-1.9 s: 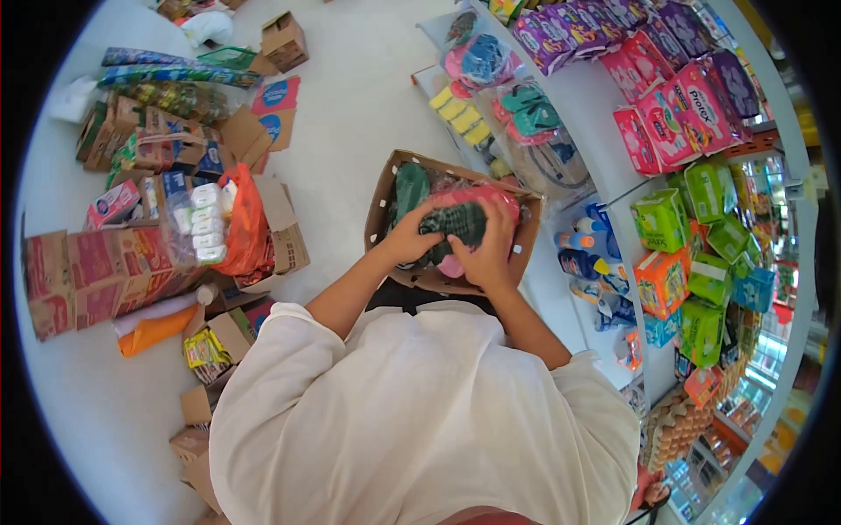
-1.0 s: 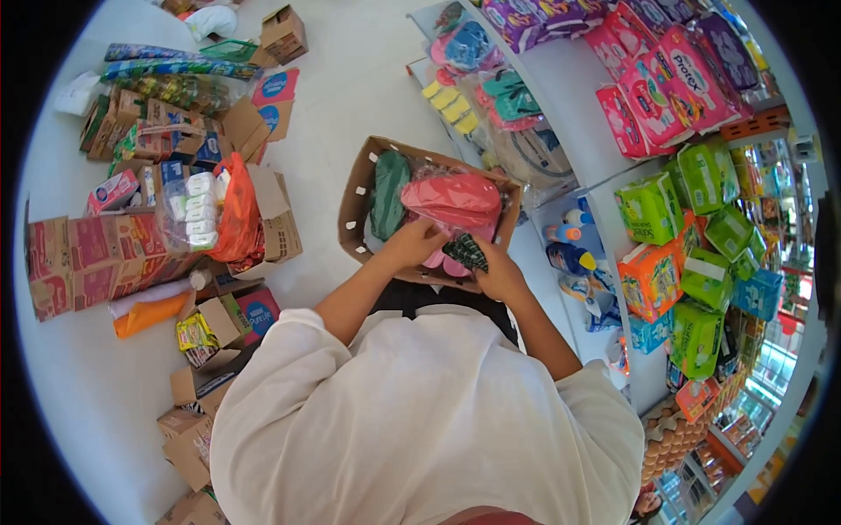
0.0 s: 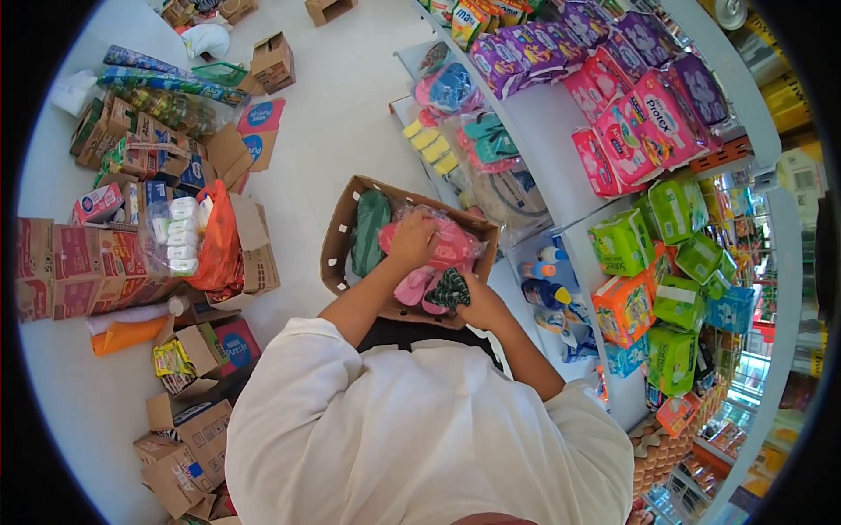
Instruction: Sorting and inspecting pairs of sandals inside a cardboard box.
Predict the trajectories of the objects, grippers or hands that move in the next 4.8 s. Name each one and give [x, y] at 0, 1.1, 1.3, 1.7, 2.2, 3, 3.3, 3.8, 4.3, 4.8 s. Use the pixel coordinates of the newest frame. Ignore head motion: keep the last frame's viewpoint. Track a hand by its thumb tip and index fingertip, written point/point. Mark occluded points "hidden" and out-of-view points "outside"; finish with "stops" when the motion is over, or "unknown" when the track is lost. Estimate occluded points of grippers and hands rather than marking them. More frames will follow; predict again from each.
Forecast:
green checkered cloth: [449, 290] [452, 268] [458, 268] [457, 270] [468, 255] [472, 288] [450, 275] [434, 303] [454, 301] [474, 261]
coral-pink flip-flops in clear bag: [428, 240] [414, 235] [412, 238] [410, 247] [401, 247] [374, 227] [373, 243] [363, 246] [371, 249] [389, 201]
left hand: [435, 235]/[435, 229] [425, 265]/[433, 247] [424, 257]/[428, 241] [409, 265]/[408, 251] [393, 254]/[386, 236] [350, 229]/[342, 211] [319, 231]/[307, 205] [329, 221]/[325, 193] [327, 237]/[335, 203] [373, 244]/[351, 210]
right hand: [459, 304]/[460, 272] [462, 280]/[458, 248] [467, 283]/[465, 252] [473, 283]/[467, 246] [481, 271]/[474, 231] [456, 249]/[462, 245] [430, 233]/[434, 219] [422, 249]/[437, 229] [449, 246]/[455, 220] [483, 207]/[503, 179]

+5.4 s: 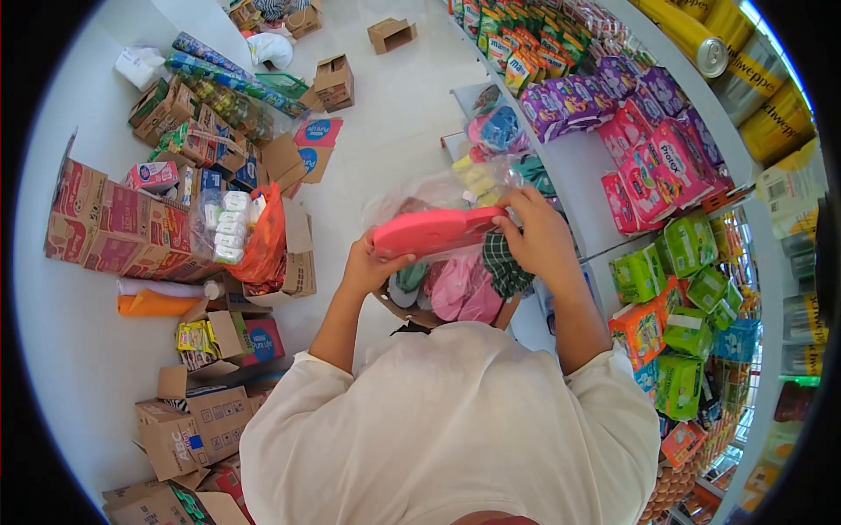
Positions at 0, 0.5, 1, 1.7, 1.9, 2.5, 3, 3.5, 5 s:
green checkered cloth: [505, 262] [513, 283] [514, 304] [524, 296] [525, 288] [526, 281] [525, 270] [515, 285] [518, 309]
coral-pink flip-flops in clear bag: [435, 230] [443, 239] [455, 253] [461, 254] [464, 252] [473, 256] [443, 247] [439, 262] [447, 278]
left hand: [412, 259]/[397, 230] [421, 265]/[411, 232] [422, 272]/[422, 247] [425, 265]/[421, 243] [434, 273]/[419, 236] [444, 281]/[444, 250] [409, 254]/[407, 227] [413, 232]/[400, 191] [429, 256]/[429, 226]
right hand: [499, 220]/[505, 206] [513, 229]/[512, 222] [507, 246]/[506, 230] [531, 241]/[526, 223] [539, 231]/[538, 213] [531, 228]/[532, 212] [517, 213]/[532, 178] [504, 223]/[497, 193] [500, 248]/[494, 236]

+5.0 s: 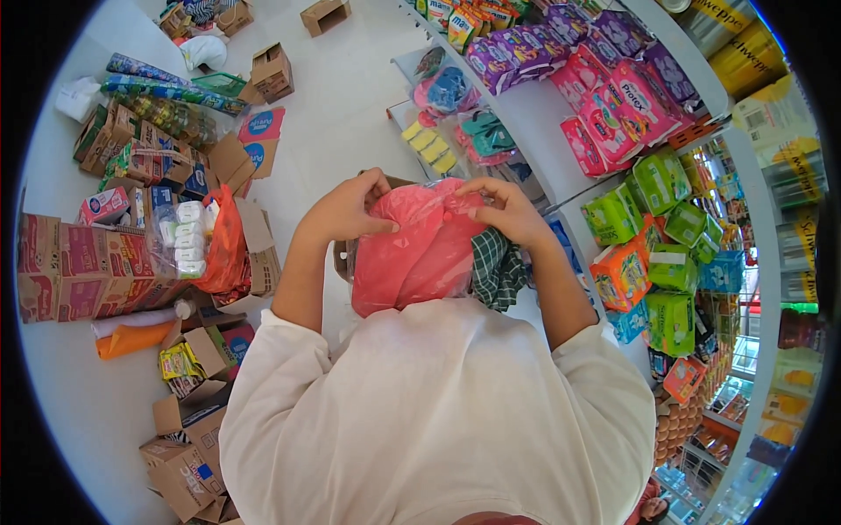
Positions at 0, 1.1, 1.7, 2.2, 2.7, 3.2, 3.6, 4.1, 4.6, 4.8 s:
green checkered cloth: [497, 268] [485, 206] [415, 194] [440, 206] [430, 221] [403, 235] [426, 197] [488, 187] [416, 217] [427, 163]
coral-pink flip-flops in clear bag: [417, 247] [403, 215] [397, 173] [396, 186] [400, 186] [380, 172] [375, 184] [384, 180] [400, 173] [402, 208]
left hand: [393, 227]/[388, 195] [404, 208]/[388, 189] [395, 209]/[382, 180] [393, 192]/[373, 177] [391, 195]/[374, 178] [364, 172]/[348, 165] [359, 183]/[341, 167] [374, 222]/[386, 204] [388, 246]/[400, 239] [388, 258]/[403, 256]
right hand: [468, 207]/[460, 195] [536, 150]/[537, 147] [413, 225]/[417, 185] [448, 225]/[446, 194] [435, 248]/[432, 227] [417, 258]/[401, 252] [436, 225]/[430, 197] [483, 203]/[492, 180] [436, 232]/[430, 197] [439, 179]/[443, 147]

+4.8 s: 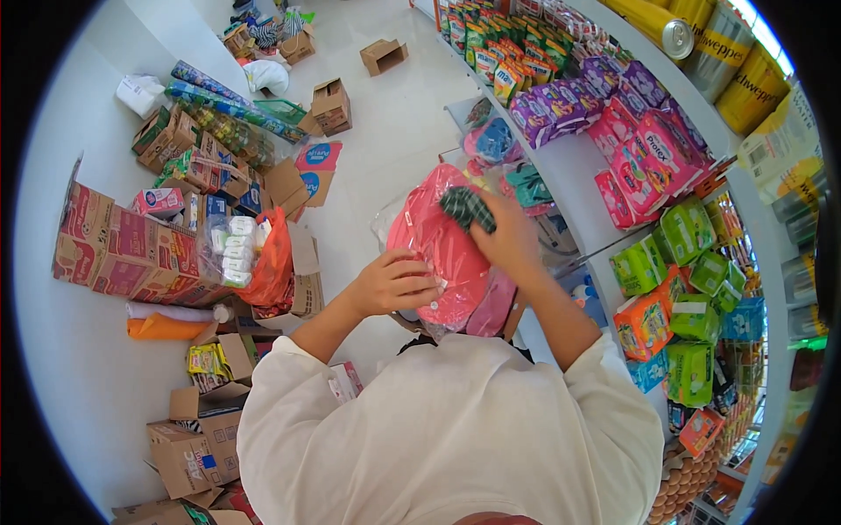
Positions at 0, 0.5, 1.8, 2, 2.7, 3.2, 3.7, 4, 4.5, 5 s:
green checkered cloth: [467, 209] [440, 228] [484, 269] [476, 278] [493, 271] hidden hidden hidden hidden hidden
coral-pink flip-flops in clear bag: [440, 247] [465, 278] [409, 250] [413, 253] [430, 249] [457, 262] [452, 285] [461, 284] [452, 287] [431, 285]
left hand: [424, 290]/[437, 289] [435, 302]/[448, 304] [407, 264]/[400, 244] [409, 270]/[403, 247] [430, 285]/[438, 264] [449, 287]/[450, 236] [456, 294]/[449, 272] [453, 304]/[445, 281] [450, 304]/[447, 277] [433, 295]/[434, 271]
right hand: [476, 224]/[482, 196] [455, 241]/[447, 209] [488, 287]/[496, 268] [481, 288]/[488, 267] [448, 261]/[455, 253] [481, 274]/[470, 243] [468, 274]/[474, 242] [485, 271]/[483, 247] [471, 263]/[481, 259] [460, 309]/[458, 276]

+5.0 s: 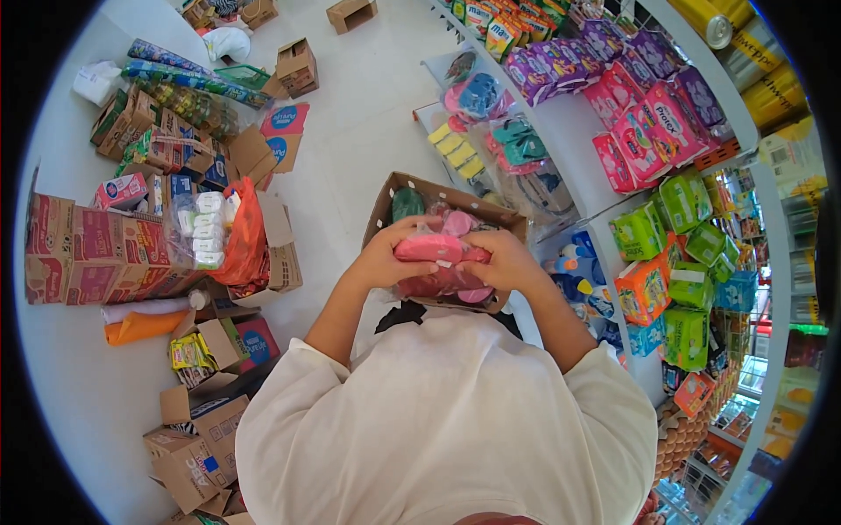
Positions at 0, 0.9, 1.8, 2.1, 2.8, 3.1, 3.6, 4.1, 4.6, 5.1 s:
green checkered cloth: hidden [461, 236] [467, 251] [480, 266] [494, 247] [501, 242] [479, 238] [404, 276] [403, 289] [419, 290]
coral-pink flip-flops in clear bag: [431, 255] [374, 227] [405, 209] [421, 212] [437, 233] [432, 240] [461, 254] [464, 251] stops
left hand: [435, 266]/[435, 240] [364, 233]/[352, 216] [408, 253]/[416, 247] [418, 232]/[409, 219] [422, 234]/[416, 228] [404, 248]/[404, 247] [456, 264]/[445, 246] [402, 281]/[397, 259] [392, 295]/[389, 275] [407, 298]/[406, 274]
right hand: [463, 278]/[458, 242] [464, 240]/[478, 243] [458, 234]/[454, 208] [459, 222]/[466, 192] [477, 220]/[478, 192] [501, 217]/[499, 194] [480, 220]/[476, 197] [457, 277]/[463, 267] [441, 288]/[443, 275] [433, 274]/[431, 264]

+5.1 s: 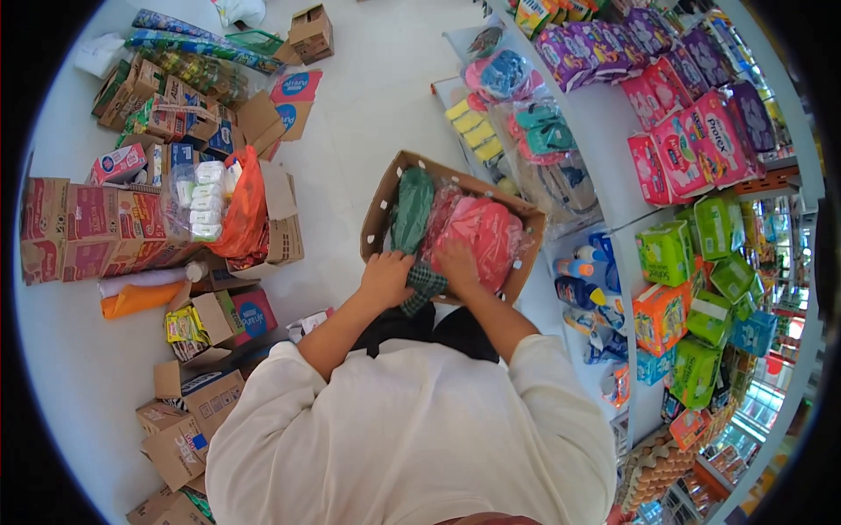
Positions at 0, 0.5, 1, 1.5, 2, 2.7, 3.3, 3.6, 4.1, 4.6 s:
green checkered cloth: [422, 283] [427, 264] [472, 233] [450, 236] [475, 225] [434, 235] [439, 234] [442, 248] [454, 231] [413, 237]
teal flip-flops in clear bag: [545, 130] [545, 130] [545, 130] [545, 130] [545, 130] [545, 130] [540, 132] [540, 132] [503, 146] [455, 207]
left hand: [408, 292]/[408, 265] [421, 269]/[404, 250] [421, 208]/[415, 206] [438, 231]/[445, 233] [475, 235]/[460, 208] [449, 222]/[434, 211] [457, 222]/[439, 213] [464, 238]/[445, 228] [465, 210]/[448, 202] [431, 197]/[435, 190]
right hand: [439, 265]/[438, 254] [434, 249]/[428, 246] [476, 248]/[487, 227] [459, 274]/[454, 237] [483, 238]/[486, 215] [511, 171]/[522, 149] [524, 165]/[528, 157] [528, 155]/[530, 151] [520, 172]/[519, 165] [479, 268]/[470, 260]

